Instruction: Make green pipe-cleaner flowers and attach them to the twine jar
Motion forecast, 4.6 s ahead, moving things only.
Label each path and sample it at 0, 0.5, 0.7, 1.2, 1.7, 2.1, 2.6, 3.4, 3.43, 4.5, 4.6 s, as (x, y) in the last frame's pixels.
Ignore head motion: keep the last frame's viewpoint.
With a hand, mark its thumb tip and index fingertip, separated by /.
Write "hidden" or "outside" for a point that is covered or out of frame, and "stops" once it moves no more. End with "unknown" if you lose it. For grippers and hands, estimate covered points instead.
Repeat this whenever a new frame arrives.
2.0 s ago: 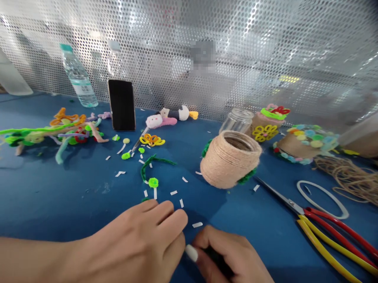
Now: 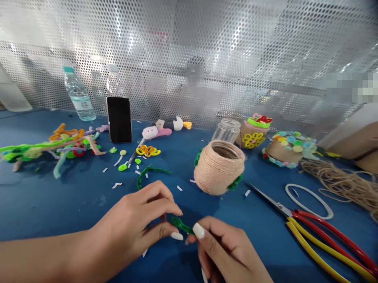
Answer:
dark green pipe cleaner piece: (182, 226) (182, 232) (182, 224) (183, 227) (184, 229) (190, 240) (192, 274) (204, 270) (204, 272) hidden hidden
left hand: (173, 218)/(181, 217) (168, 226)/(178, 233) (178, 232)/(187, 214) (176, 238)/(186, 244) (170, 216)/(177, 227) (182, 239)/(188, 222) (173, 253)/(180, 252) (184, 249)/(195, 246) (185, 249)/(196, 244) (194, 277)/(207, 258) outside/(208, 268)
right hand: (192, 221)/(188, 246) (186, 226)/(191, 256) (191, 220)/(187, 247) (180, 239)/(191, 266) (189, 225)/(187, 253) (196, 230)/(195, 257) (194, 263)/outside (202, 255)/outside (202, 254)/outside (208, 244)/outside (208, 247)/outside

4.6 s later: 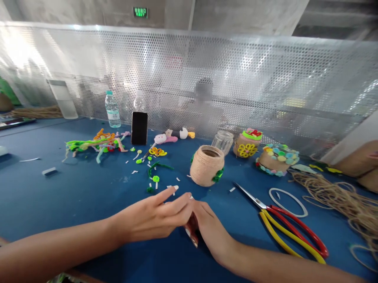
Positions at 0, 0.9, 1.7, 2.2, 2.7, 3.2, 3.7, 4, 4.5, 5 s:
dark green pipe cleaner piece: (150, 170) hidden (157, 155) (152, 158) (147, 151) (145, 150) (141, 147) (143, 151) (143, 154) (147, 159)
left hand: (176, 214)/(186, 211) (159, 179)/(163, 181) (145, 166)/(147, 166) (148, 161)/(145, 162) (148, 156)/(147, 157) (148, 153)/(142, 162) (148, 155)/(144, 160) (146, 154)/(145, 151) (144, 155)/(150, 154) (147, 163)/(153, 147)
right hand: (186, 194)/(189, 228) (171, 204)/(174, 223) (175, 201)/(172, 218) (174, 204)/(171, 220) stops

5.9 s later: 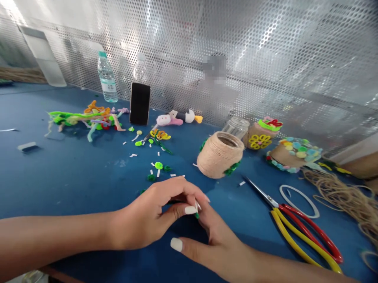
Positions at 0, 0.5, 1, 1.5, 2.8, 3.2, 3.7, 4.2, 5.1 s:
dark green pipe cleaner piece: (197, 215) (179, 202) (184, 200) (184, 187) stops
left hand: (191, 206)/(201, 209) (180, 186)/(190, 189) (182, 192)/(184, 196) (177, 196)/(189, 184) (174, 184)/(186, 181) (174, 183)/(185, 179) (174, 181)/(184, 178) (174, 180)/(184, 176) (178, 191)/(192, 181)
right hand: (175, 247)/(173, 195) (182, 207)/(182, 219) (188, 197)/(187, 204) (193, 191)/(191, 194) (191, 196)/(192, 196) (190, 196)/(191, 196) (190, 196)/(191, 196) (190, 196)/(191, 196) (193, 193)/(193, 192)

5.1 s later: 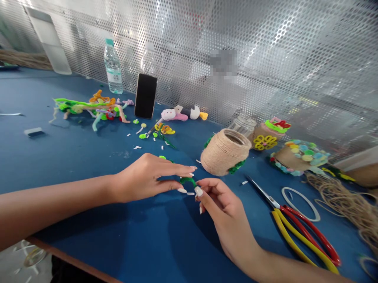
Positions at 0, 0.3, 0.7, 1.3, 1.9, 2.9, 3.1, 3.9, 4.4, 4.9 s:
dark green pipe cleaner piece: (189, 180) (195, 185) (191, 184) (192, 186) (187, 186) (187, 189) (188, 189) (191, 188) (189, 187) (193, 195)
left hand: (183, 184)/(198, 175) (181, 183)/(198, 189) (180, 186)/(190, 188) (177, 181)/(190, 190) (177, 179)/(191, 186) (184, 186)/(185, 186) (185, 186)/(184, 186) (181, 185)/(191, 185) (179, 182)/(183, 187) (191, 182)/(190, 188)
right hand: (197, 188)/(197, 187) (198, 187)/(197, 188) (196, 188)/(196, 189) (194, 189)/(194, 189) (191, 193)/(189, 197) (192, 202)/(190, 206) (193, 201)/(192, 205) (197, 195)/(193, 192) (193, 195)/(194, 201) (192, 198)/(196, 209)

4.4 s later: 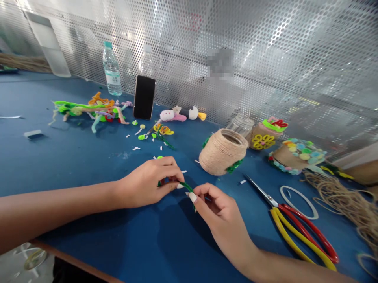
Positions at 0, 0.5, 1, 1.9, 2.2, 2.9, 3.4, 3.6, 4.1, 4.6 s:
dark green pipe cleaner piece: (187, 186) (191, 194) (189, 198) (188, 196) (186, 197) (189, 194) (186, 199) (185, 197) (186, 198) (182, 202)
left hand: (178, 182)/(181, 186) (189, 182)/(188, 188) (183, 187)/(188, 192) (183, 188)/(194, 187) (182, 184)/(186, 192) (185, 194)/(199, 183) (179, 184)/(179, 193) (179, 183)/(179, 194) (180, 184)/(202, 188) (178, 190)/(175, 198)
right hand: (191, 194)/(192, 200) (190, 197)/(194, 208) (190, 205)/(195, 214) (188, 205)/(196, 214) (188, 205)/(193, 216) (191, 203)/(198, 215) (186, 207)/(193, 218) (188, 204)/(192, 215) (184, 202)/(192, 214) (183, 208)/(192, 218)

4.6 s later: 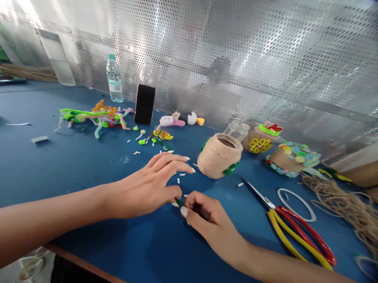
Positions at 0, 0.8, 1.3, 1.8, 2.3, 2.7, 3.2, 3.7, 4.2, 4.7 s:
dark green pipe cleaner piece: (180, 203) (184, 195) (184, 199) (188, 197) (186, 196) (188, 196) (188, 199) (185, 208) (182, 207) (167, 152)
left hand: (176, 192)/(173, 199) (182, 195)/(192, 187) (176, 189)/(177, 196) (181, 186)/(183, 194) (181, 191)/(183, 198) (185, 192)/(185, 199) (186, 197)/(182, 203) (185, 200)/(182, 209) (182, 198)/(180, 209) (167, 153)/(164, 155)
right hand: (181, 209)/(190, 218) (184, 201)/(191, 212) (186, 196)/(191, 211) (188, 196)/(191, 213) (189, 194)/(193, 212) (187, 196)/(191, 213) (191, 202)/(193, 220) (191, 206)/(190, 227) (182, 203)/(184, 220) (183, 199)/(180, 218)

